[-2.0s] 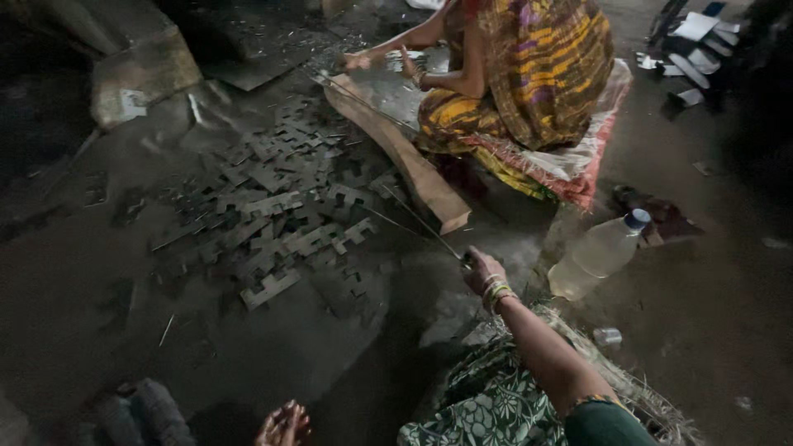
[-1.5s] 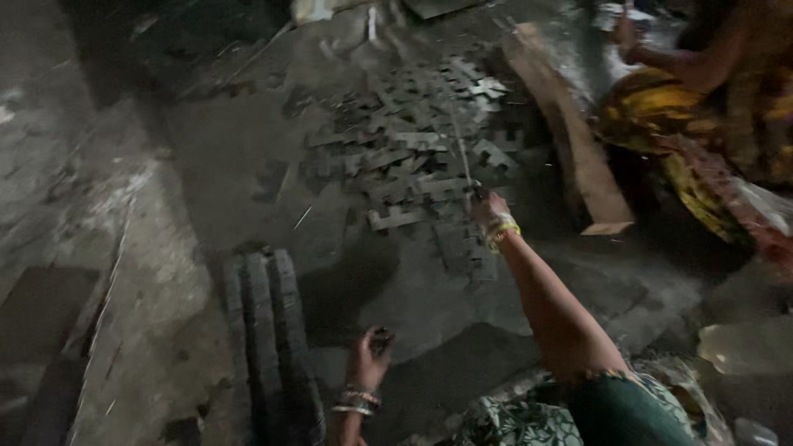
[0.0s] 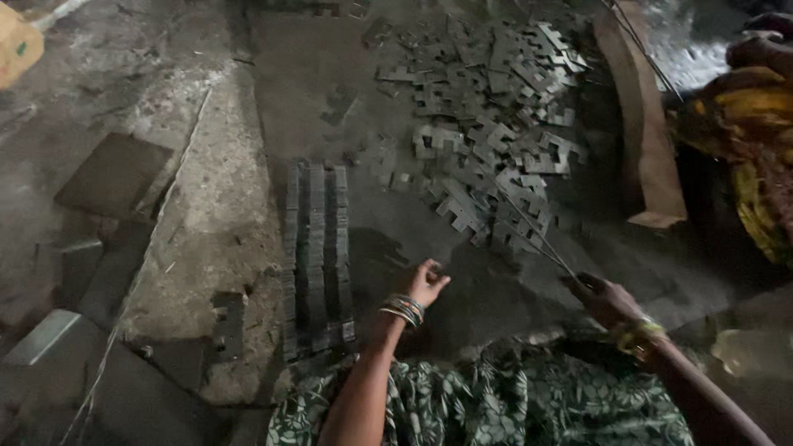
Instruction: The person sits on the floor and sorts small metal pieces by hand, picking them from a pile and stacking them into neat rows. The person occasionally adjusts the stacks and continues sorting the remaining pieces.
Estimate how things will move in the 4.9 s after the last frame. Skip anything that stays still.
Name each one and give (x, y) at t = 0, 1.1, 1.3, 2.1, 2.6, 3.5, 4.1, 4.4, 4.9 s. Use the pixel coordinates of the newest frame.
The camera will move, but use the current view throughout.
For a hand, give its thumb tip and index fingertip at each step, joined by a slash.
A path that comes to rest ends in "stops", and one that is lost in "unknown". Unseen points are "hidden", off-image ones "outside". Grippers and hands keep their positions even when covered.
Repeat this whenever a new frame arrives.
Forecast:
long metal wire tongs: (539, 238) (615, 228) (615, 214) (608, 227) stops
left hand: (450, 277)/(439, 265) (448, 289)/(437, 275) (447, 289)/(437, 276) (423, 254)/(427, 256) (417, 255)/(417, 257) (433, 268)/(411, 252) (431, 273)/(420, 253) (435, 271)/(415, 254) (428, 261)/(427, 256)
right hand: (570, 281)/(574, 280) (634, 294)/(643, 274) (615, 275)/(632, 246) (467, 215)/(475, 201) (467, 221)/(467, 211) (521, 253)/(513, 227) (500, 215)/(495, 216) (521, 234)/(496, 221) (479, 240)/(477, 229)

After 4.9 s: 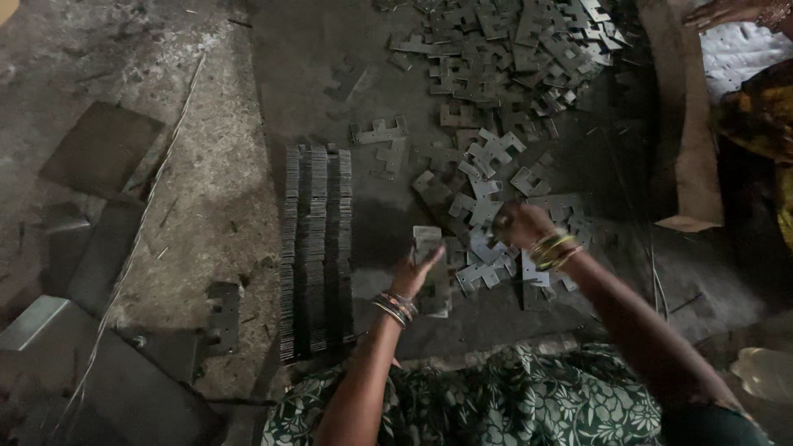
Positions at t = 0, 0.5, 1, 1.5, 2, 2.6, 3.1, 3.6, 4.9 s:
left hand: (435, 252)/(434, 245) (427, 248)/(419, 235) (426, 243)/(427, 238) (430, 247)/(435, 245) (427, 255)/(429, 234) (443, 267)/(430, 248) (405, 246)/(425, 240) (395, 258)/(420, 243) (410, 240)/(421, 234)
right hand: (492, 235)/(490, 221) (471, 237)/(472, 226) (535, 241)/(532, 220) (518, 263)/(526, 250) (495, 261)/(498, 240) (554, 202)/(553, 198) (548, 223)/(524, 203) (520, 231)/(511, 215) (475, 234)/(476, 215)

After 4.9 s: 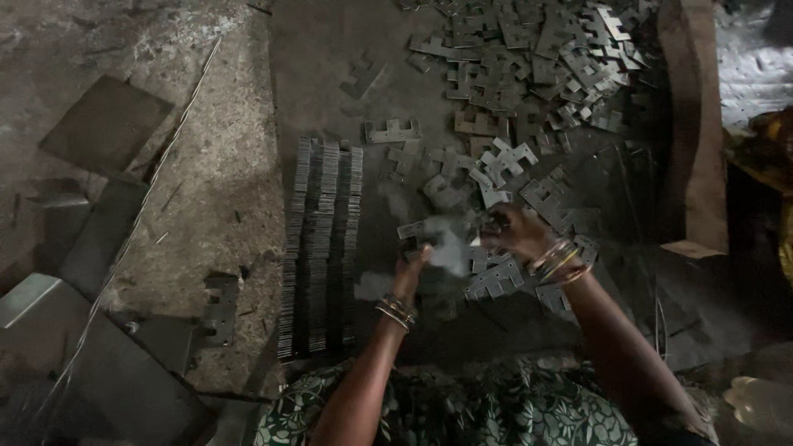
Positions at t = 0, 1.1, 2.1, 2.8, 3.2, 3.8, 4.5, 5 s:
left hand: (414, 243)/(425, 238) (426, 243)/(416, 236) (387, 248)/(420, 231) (404, 245)/(411, 227) (423, 244)/(432, 246) (426, 246)/(424, 235) (418, 243)/(426, 238) (422, 248)/(432, 237)
right hand: (481, 243)/(483, 224) (488, 254)/(492, 235) (441, 204)/(452, 185) (533, 243)/(544, 233) (502, 236)/(506, 231) (487, 212)/(494, 226) (487, 263)/(491, 250) (478, 244)/(478, 218)

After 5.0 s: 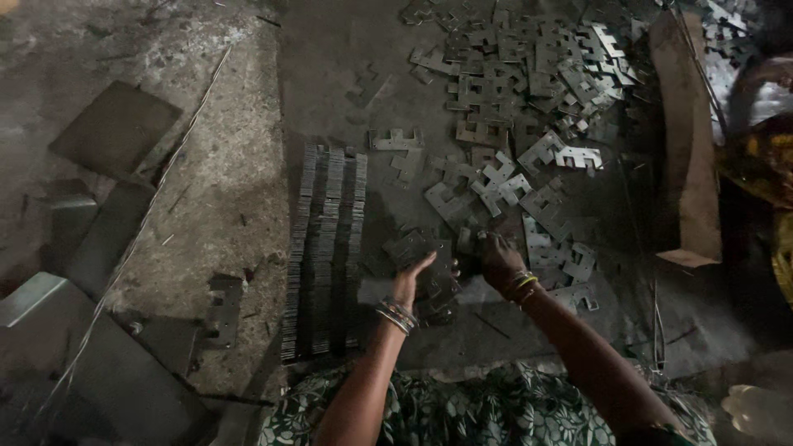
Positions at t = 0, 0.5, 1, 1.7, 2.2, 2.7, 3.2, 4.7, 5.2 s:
E-shaped metal plate: hidden hidden hidden hidden (491, 294) (491, 294) (504, 266) hidden hidden
left hand: (423, 255)/(433, 245) (411, 252)/(426, 246) (419, 260)/(433, 255) (428, 255)/(426, 252) (431, 256)/(441, 250) (425, 259)/(440, 249) (428, 252)/(439, 254) (422, 263)/(434, 259) (420, 263)/(432, 262)
right hand: (478, 252)/(479, 226) (534, 256)/(527, 242) (531, 260)/(540, 253) (506, 235)/(512, 215) (509, 256)/(495, 226) (491, 272)/(494, 246) (507, 265)/(509, 250) (504, 235)/(504, 216) (568, 259)/(583, 227)

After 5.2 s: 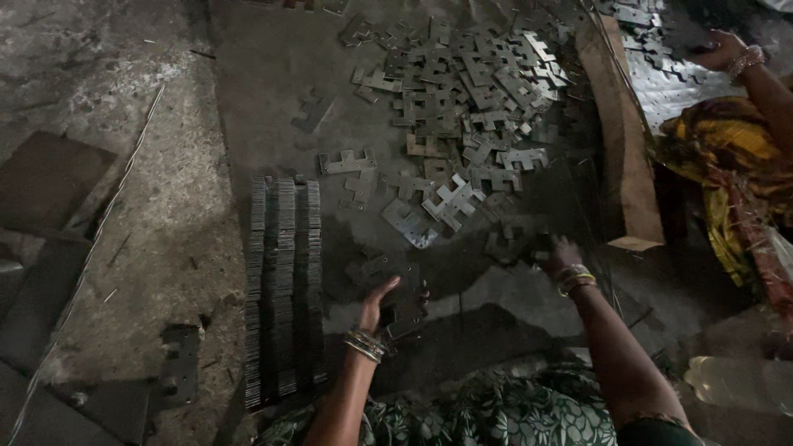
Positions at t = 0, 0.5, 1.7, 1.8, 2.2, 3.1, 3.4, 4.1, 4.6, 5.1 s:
short stack of E-shaped metal plates: (400, 297) (401, 295) (404, 293) (406, 302) (451, 294) (433, 301) (431, 287) (434, 276) (428, 304) (428, 304)
small bunch of E-shaped metal plates: hidden hidden hidden hidden hidden hidden hidden hidden (388, 300) (302, 363)
left hand: (387, 280)/(400, 277) (388, 277)/(404, 271) (408, 271)/(415, 266) (411, 275)/(417, 268) (449, 309)/(445, 279) (393, 257)/(403, 254) (402, 286)/(382, 265) (266, 372)/(266, 359) (271, 358)/(286, 331) (243, 363)/(257, 322)
right hand: (529, 258)/(538, 225) (493, 246)/(493, 232) (463, 273)/(460, 255) (443, 279)/(439, 256) (461, 305)/(475, 263) (441, 313)/(445, 268) (437, 308)/(433, 274) (448, 308)/(450, 281) (400, 316)/(401, 301) (323, 352)/(303, 339)

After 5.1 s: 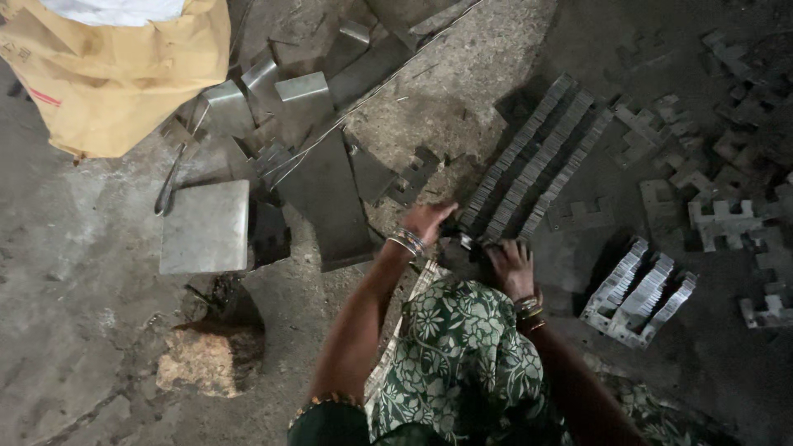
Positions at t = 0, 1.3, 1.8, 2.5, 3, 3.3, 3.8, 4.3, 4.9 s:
short stack of E-shaped metal plates: (639, 292) (639, 292) (639, 292) (639, 292) (630, 302) (627, 302) (632, 304) (600, 304) (581, 266)
small bunch of E-shaped metal plates: (468, 254) (474, 245) (472, 242) (470, 235) (466, 255) stops
left hand: (432, 219)/(463, 198) (466, 227)/(459, 204) (465, 220)/(461, 202) (461, 213)/(439, 190) (616, 257)/(597, 215) (575, 339)/(585, 266) (575, 334)/(577, 256) (564, 296)/(589, 262) (562, 241)/(572, 214)
right hand: (488, 259)/(483, 237) (471, 253)/(483, 218) (469, 249)/(482, 215) (468, 244)/(485, 212) (652, 266)/(674, 262) (631, 242)/(651, 241) (613, 249)/(658, 222) (593, 323)/(612, 298) (602, 244)/(626, 257)

